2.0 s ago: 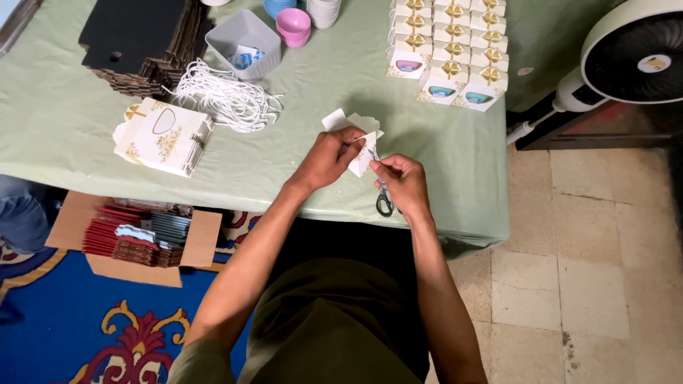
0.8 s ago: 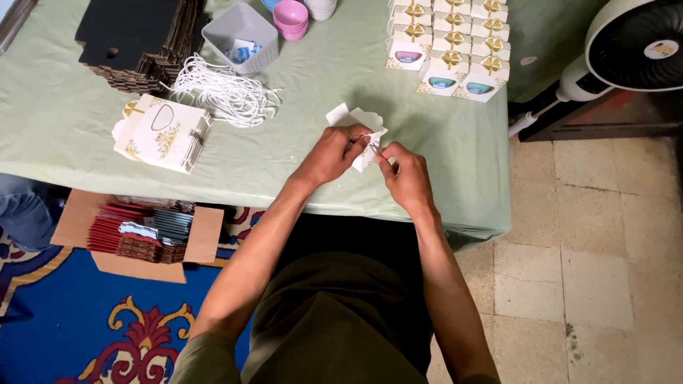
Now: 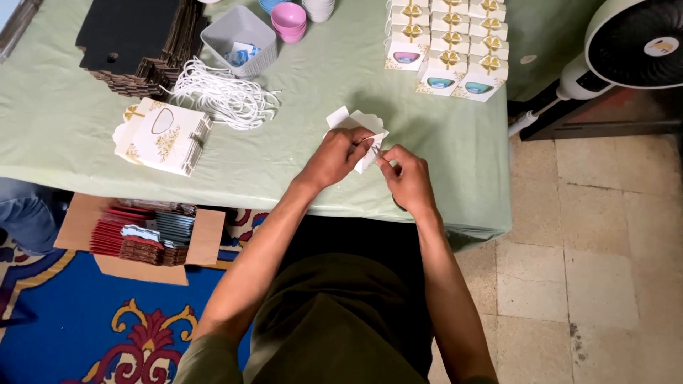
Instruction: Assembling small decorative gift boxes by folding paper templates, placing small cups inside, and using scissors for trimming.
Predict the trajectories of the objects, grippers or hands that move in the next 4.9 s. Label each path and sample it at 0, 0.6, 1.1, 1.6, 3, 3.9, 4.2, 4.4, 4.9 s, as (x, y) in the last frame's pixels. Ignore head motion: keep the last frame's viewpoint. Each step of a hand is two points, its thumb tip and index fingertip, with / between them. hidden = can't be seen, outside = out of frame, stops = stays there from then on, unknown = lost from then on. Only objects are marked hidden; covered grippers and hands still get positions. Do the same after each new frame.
black-handled scissors: (392, 172) (393, 184) (394, 183) (399, 180) (399, 187) (399, 187) (397, 195) stops
left hand: (370, 141)/(376, 144) (370, 143)/(376, 144) (372, 146)/(378, 147) (376, 148)/(380, 150) (373, 164)/(369, 164) (377, 169)/(372, 161) stops

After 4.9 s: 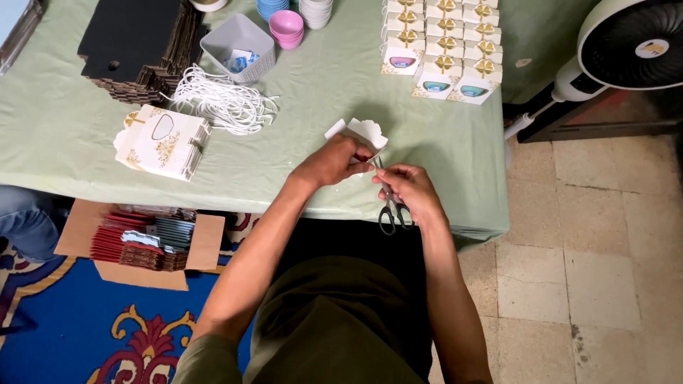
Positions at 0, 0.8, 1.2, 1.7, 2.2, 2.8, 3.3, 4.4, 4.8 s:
black-handled scissors: (390, 197) (455, 180) (462, 164) (475, 175) (469, 175) stops
left hand: (373, 170)/(373, 164) (372, 169)/(373, 163) (373, 165)/(371, 163) (387, 180)/(372, 154) (340, 132)/(340, 125) (340, 138)/(341, 138) (296, 140)/(300, 139) (270, 121)/(269, 116) (262, 118)/(261, 114)
right hand: (376, 171)/(378, 176) (451, 151)/(455, 151) (456, 151)/(461, 147) (445, 138)/(452, 142) (384, 143)/(394, 142) (377, 144)/(386, 143) (363, 126)/(364, 127) (280, 120)/(279, 118) (291, 122)/(280, 117)

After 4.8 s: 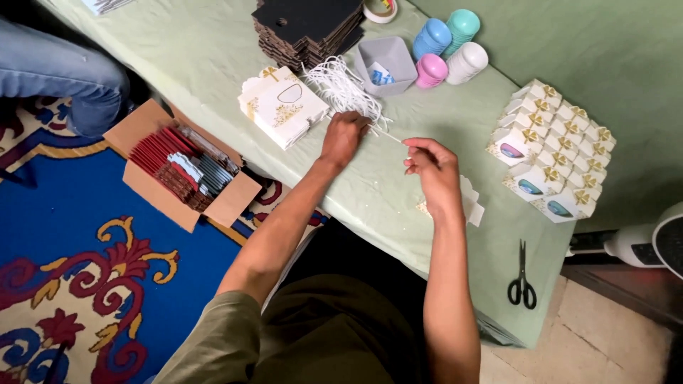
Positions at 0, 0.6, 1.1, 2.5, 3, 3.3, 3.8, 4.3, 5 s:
white cord piece: (388, 135) (437, 164) (483, 235) (487, 252) (462, 210) stops
left hand: (368, 128)/(370, 124) (381, 144)/(380, 142) (395, 229)/(400, 227) (464, 207)/(466, 205) (461, 201)/(465, 201) (466, 204)/(467, 204) (465, 208)/(466, 208) stops
right hand: (414, 152)/(407, 142) (491, 204)/(488, 182) (563, 251)/(565, 238) (492, 231)/(497, 226) (460, 213)/(471, 207) (460, 212)/(477, 208) (465, 216)/(485, 207) stops

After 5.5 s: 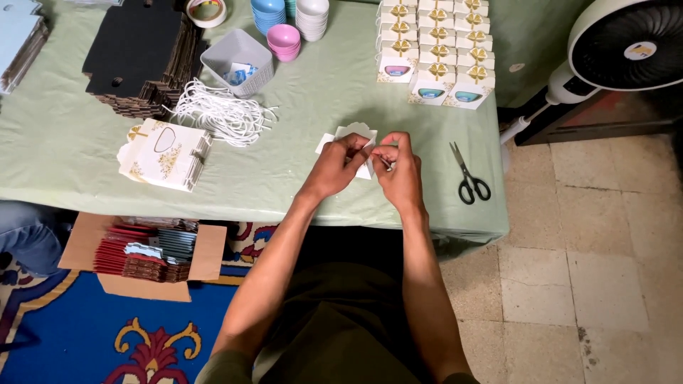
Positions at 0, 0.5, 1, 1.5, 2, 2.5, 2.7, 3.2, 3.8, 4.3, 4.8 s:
white paper gift box: (355, 147) (361, 152) (361, 153) (370, 155) (367, 153) (367, 152) (366, 152) (366, 154) (366, 155) (365, 154) (363, 150)
left hand: (368, 152)/(371, 151) (370, 155)/(379, 148) (375, 155)/(379, 149) (368, 150)/(375, 145) (353, 133)/(360, 127) (349, 126)/(349, 117) (361, 133)/(355, 123) (370, 137)/(359, 127) (361, 144)/(369, 137) (360, 155)/(367, 148) (365, 152)/(366, 151)
right hand: (374, 158)/(383, 145) (385, 158)/(399, 150) (377, 152)/(395, 150) (386, 155)/(383, 144) (377, 154)/(372, 146) (370, 153)/(371, 147) (369, 154)/(371, 145) (375, 146)/(375, 127) (377, 139)/(383, 132) (379, 141)/(387, 132) (380, 143)/(388, 133)

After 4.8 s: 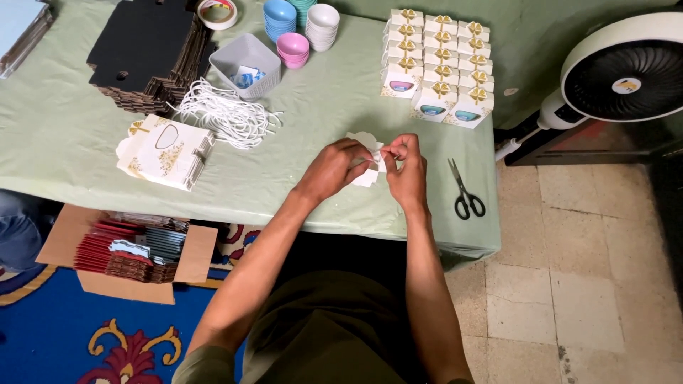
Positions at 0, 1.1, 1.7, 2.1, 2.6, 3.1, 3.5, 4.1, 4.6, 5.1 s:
left hand: (370, 162)/(370, 162) (368, 156)/(368, 153) (368, 159)/(371, 152) (366, 158)/(370, 152) (364, 161)/(372, 153) (365, 160)/(374, 156) (365, 155)/(371, 156) (364, 152)/(371, 152) (360, 149)/(367, 148) (359, 148)/(366, 145)
right hand: (384, 155)/(392, 146) (374, 160)/(389, 156) (380, 165)/(391, 159) (374, 161)/(390, 156) (373, 161)/(391, 156) (375, 162)/(392, 155) (370, 167)/(388, 159) (373, 166)/(375, 160) (374, 166)/(373, 154) (371, 162)/(370, 151)

